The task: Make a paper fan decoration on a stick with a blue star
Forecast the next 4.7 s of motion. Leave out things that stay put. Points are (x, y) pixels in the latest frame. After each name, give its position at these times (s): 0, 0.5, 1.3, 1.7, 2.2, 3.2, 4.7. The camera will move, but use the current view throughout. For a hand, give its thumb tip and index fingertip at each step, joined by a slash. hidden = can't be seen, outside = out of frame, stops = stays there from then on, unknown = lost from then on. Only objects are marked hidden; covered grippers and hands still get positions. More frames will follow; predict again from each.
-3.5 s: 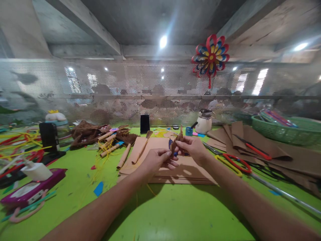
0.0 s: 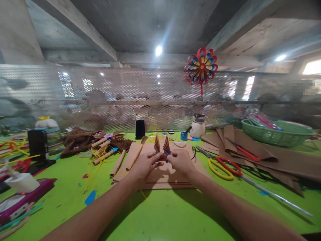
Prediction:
brown pleated paper fan piece: (162, 147) (163, 146) (164, 147) (161, 143) (164, 146) (165, 149) (168, 150)
left hand: (163, 154)/(166, 156) (165, 154)/(169, 153) (164, 157)/(167, 157) (163, 155)/(166, 153) (165, 157)/(167, 158) (165, 160)/(170, 162) (167, 161)/(168, 165)
right hand: (169, 156)/(172, 164) (168, 158)/(172, 165) (169, 163)/(168, 169) (167, 155)/(165, 153) (169, 149)/(169, 154) (168, 151)/(166, 154) (167, 151)/(170, 153)

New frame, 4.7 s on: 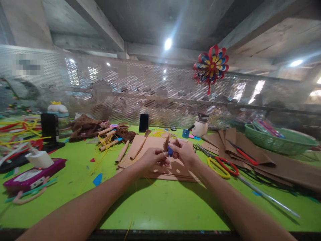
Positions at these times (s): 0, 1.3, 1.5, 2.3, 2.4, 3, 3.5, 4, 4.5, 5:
brown pleated paper fan piece: (171, 145) (175, 142) (176, 142) (177, 142) (179, 141) (183, 143) (189, 141) (188, 142) (181, 142) (180, 142)
rolled paper stick with fan tip and yellow string: (141, 145) (141, 145) (141, 145) (141, 145) (141, 145) (143, 144) (148, 130) (153, 132) stops
left hand: (170, 154)/(170, 158) (173, 154)/(173, 161) (172, 156)/(171, 163) (171, 156)/(172, 161) (171, 155)/(171, 158) (144, 149)/(139, 151) (149, 141)/(145, 140) (152, 136)/(153, 140) (154, 138)/(152, 141) (155, 138)/(152, 140)
right hand: (170, 145)/(172, 147) (173, 146)/(178, 148) (173, 146)/(175, 149) (174, 148)/(176, 150) (175, 146)/(177, 148) (180, 152)/(180, 149) (181, 144)/(186, 144) (183, 144)/(185, 146) (174, 145)/(180, 151) (171, 144)/(175, 149)

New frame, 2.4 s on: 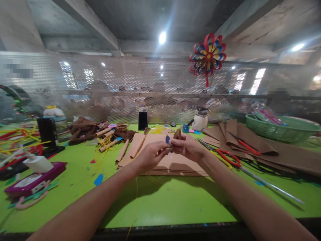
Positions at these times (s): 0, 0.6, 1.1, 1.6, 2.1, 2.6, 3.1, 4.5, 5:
brown pleated paper fan piece: (177, 136) (182, 138) (188, 135) (187, 137) (180, 137) (179, 137) (179, 138) hidden hidden
rolled paper stick with fan tip and yellow string: (140, 144) (142, 142) (146, 128) (150, 129) (149, 128) (150, 127) (151, 126) (154, 133) (148, 134)
blue hot glue gun: (168, 141) (168, 141) (168, 141) (168, 141) (168, 141) (168, 141) (168, 141) (164, 146) (179, 128)
left hand: (169, 150)/(170, 154) (143, 147)/(139, 149) (147, 138)/(144, 137) (150, 133)/(151, 137) (151, 135)/(150, 138) (152, 135)/(150, 138) (154, 137)/(149, 135) (158, 145)/(156, 149) (151, 142)/(151, 147)
right hand: (173, 141)/(175, 143) (180, 147)/(179, 144) (180, 139)/(185, 139) (182, 139)/(185, 141) (173, 140)/(179, 146) (170, 140)/(174, 144) (171, 141)/(175, 146) (175, 150)/(175, 147) (185, 132)/(182, 133)

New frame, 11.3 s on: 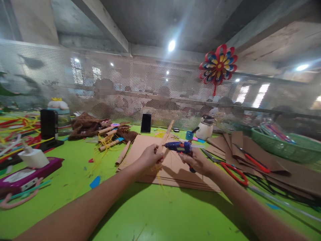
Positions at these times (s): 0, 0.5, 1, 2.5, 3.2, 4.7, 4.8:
rolled paper stick with fan tip and yellow string: (166, 138) (165, 138) (165, 137) (161, 135) (159, 132) (167, 136) (168, 135)
blue hot glue gun: (181, 147) (180, 148) (180, 147) (183, 144) (174, 147) stops
left hand: (164, 155)/(162, 153) (164, 155)/(162, 153) (164, 154)/(162, 152) (162, 151)/(160, 150) (161, 147)/(160, 148) (170, 155)/(168, 154) (172, 154)/(170, 154)
right hand: (180, 157)/(186, 162) (181, 157)/(187, 161) (180, 156)/(186, 161) (183, 152)/(186, 156) (177, 152)/(177, 147) (172, 147)/(176, 153) (171, 149)/(173, 154)

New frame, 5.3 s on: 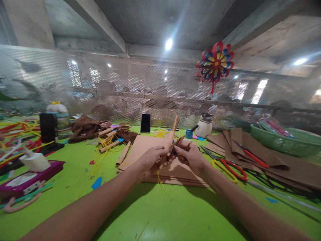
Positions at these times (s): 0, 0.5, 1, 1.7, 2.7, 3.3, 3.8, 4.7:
rolled paper stick with fan tip and yellow string: (171, 136) (166, 134) (172, 135) (174, 139) (177, 142) (177, 144) stops
left hand: (170, 154)/(173, 152) (171, 151)/(171, 148) (174, 154)/(172, 152) (170, 152)/(175, 157) (175, 150)/(176, 157) (177, 152)/(175, 160) (176, 152)/(173, 161) (176, 154)/(172, 162)
right hand: (176, 148)/(174, 150) (173, 151)/(173, 153) (173, 150)/(176, 154) (177, 148)/(177, 149) (176, 150)/(178, 152) (175, 151)/(177, 153) (174, 150)/(178, 155) (179, 142)/(181, 141)

